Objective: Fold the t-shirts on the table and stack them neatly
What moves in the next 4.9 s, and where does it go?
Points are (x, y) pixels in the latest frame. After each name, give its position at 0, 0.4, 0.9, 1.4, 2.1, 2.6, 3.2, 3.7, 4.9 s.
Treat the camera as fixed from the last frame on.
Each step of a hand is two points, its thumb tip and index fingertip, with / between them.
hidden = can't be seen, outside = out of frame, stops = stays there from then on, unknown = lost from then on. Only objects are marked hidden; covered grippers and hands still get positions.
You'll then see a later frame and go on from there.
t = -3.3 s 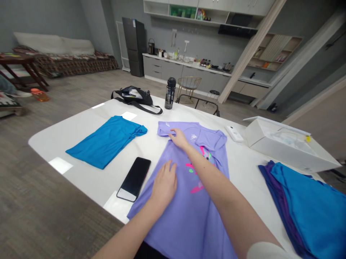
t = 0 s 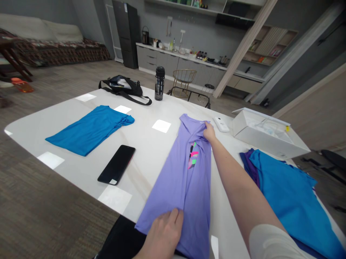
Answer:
left hand: (170, 223)/(182, 213) (172, 221)/(183, 212) (170, 223)/(184, 211) (172, 226)/(185, 218) (181, 208)/(189, 199) (182, 212)/(182, 186) (181, 213)/(183, 191) (180, 244)/(188, 217) (173, 258)/outside
right hand: (203, 131)/(204, 122) (206, 130)/(210, 124) (208, 136)/(212, 130) (212, 142)/(209, 135) (191, 145)/(192, 139) (193, 149)/(195, 142) (178, 180)/(178, 167) (194, 197)/(196, 183) (190, 187)/(195, 171)

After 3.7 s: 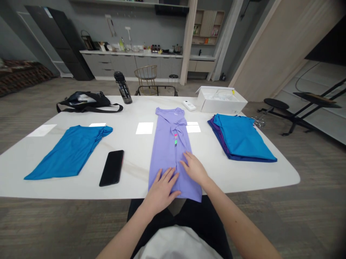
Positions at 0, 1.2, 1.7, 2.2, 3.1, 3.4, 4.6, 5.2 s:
left hand: (180, 192)/(180, 175) (178, 203)/(178, 206) (179, 200)/(183, 197) (171, 198)/(175, 196) (165, 200)/(175, 187) (161, 201)/(172, 188) (168, 200)/(173, 190) (176, 208)/(177, 196)
right hand: (181, 162)/(181, 154) (177, 157)/(178, 145) (178, 159)/(179, 146) (178, 176)/(179, 174) (180, 201)/(173, 187) (184, 197)/(172, 191) (186, 199)/(176, 190) (190, 202)/(183, 196)

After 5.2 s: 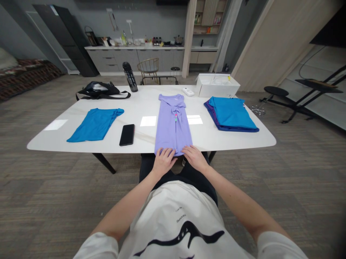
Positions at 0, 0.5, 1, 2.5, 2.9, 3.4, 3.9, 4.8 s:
lavender t-shirt: (173, 122) (173, 121) (173, 121) (173, 109) (173, 107) (173, 112) stops
left hand: (175, 157)/(176, 150) (178, 150)/(181, 144) (162, 153)/(169, 145) (165, 96)/(170, 97) (166, 88)/(168, 91) (164, 94)/(163, 93) (170, 98)/(169, 96) (172, 98)/(170, 97)
right hand: (185, 154)/(180, 151) (184, 148)/(181, 147) (185, 150)/(182, 149) (183, 97)/(180, 97) (179, 91)/(177, 91) (179, 93)/(180, 91) (174, 98)/(175, 96) (172, 98)/(174, 96)

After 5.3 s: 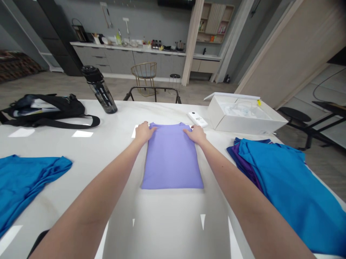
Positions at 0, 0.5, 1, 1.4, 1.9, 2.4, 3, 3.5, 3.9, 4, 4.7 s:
lavender t-shirt: (171, 155) (171, 157) (172, 162) outside hidden hidden (292, 195) (300, 203) (317, 209) stops
left hand: (155, 128)/(148, 124) (157, 128)/(156, 125) (152, 128)/(154, 126) (134, 153)/(143, 140) unknown
right hand: (184, 129)/(191, 128) (183, 131)/(183, 129) (196, 136)/(191, 136) (295, 180)/(257, 169) unknown

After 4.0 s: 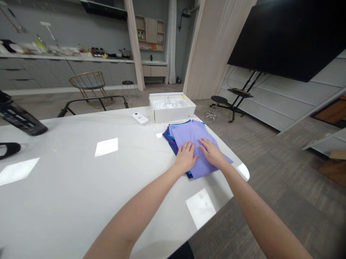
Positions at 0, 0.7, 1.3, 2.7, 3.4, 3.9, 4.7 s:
blue PEAK t-shirt: outside outside outside (61, 140) (103, 150) (105, 190) (106, 166)
left hand: (199, 156)/(195, 145) (105, 209)/(112, 202) outside outside outside (71, 168)/(92, 150) (26, 201)/(46, 185)
right hand: (200, 147)/(198, 140) (112, 200)/(110, 202) outside outside (107, 149)/(108, 125) (59, 190)/(62, 181) (15, 99)/(86, 116)

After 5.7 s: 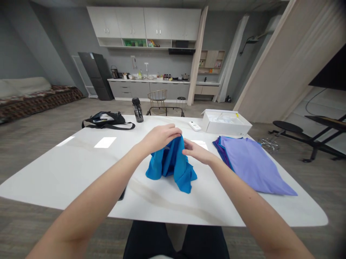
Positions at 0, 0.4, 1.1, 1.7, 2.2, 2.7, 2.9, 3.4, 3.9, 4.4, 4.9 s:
blue PEAK t-shirt: (171, 162) (172, 162) (177, 153) (181, 150) hidden (165, 181) (171, 169) (172, 174) (171, 167) (171, 176) (170, 175)
left hand: (177, 135)/(181, 137) (166, 147)/(170, 144) (160, 130)/(159, 128) (147, 115)/(145, 116) unknown
right hand: (181, 151)/(178, 144) (188, 153)/(190, 149) (202, 147)/(204, 145) (220, 134)/(220, 134) unknown

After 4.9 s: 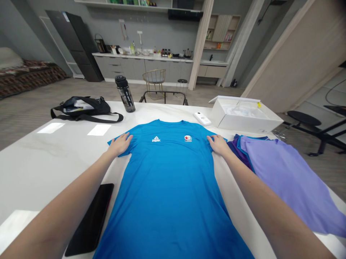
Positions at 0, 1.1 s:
blue PEAK t-shirt: (170, 183) (172, 172)
left hand: (132, 136)/(130, 133) (149, 128)/(146, 123)
right hand: (208, 137)/(210, 137) (199, 131)/(204, 128)

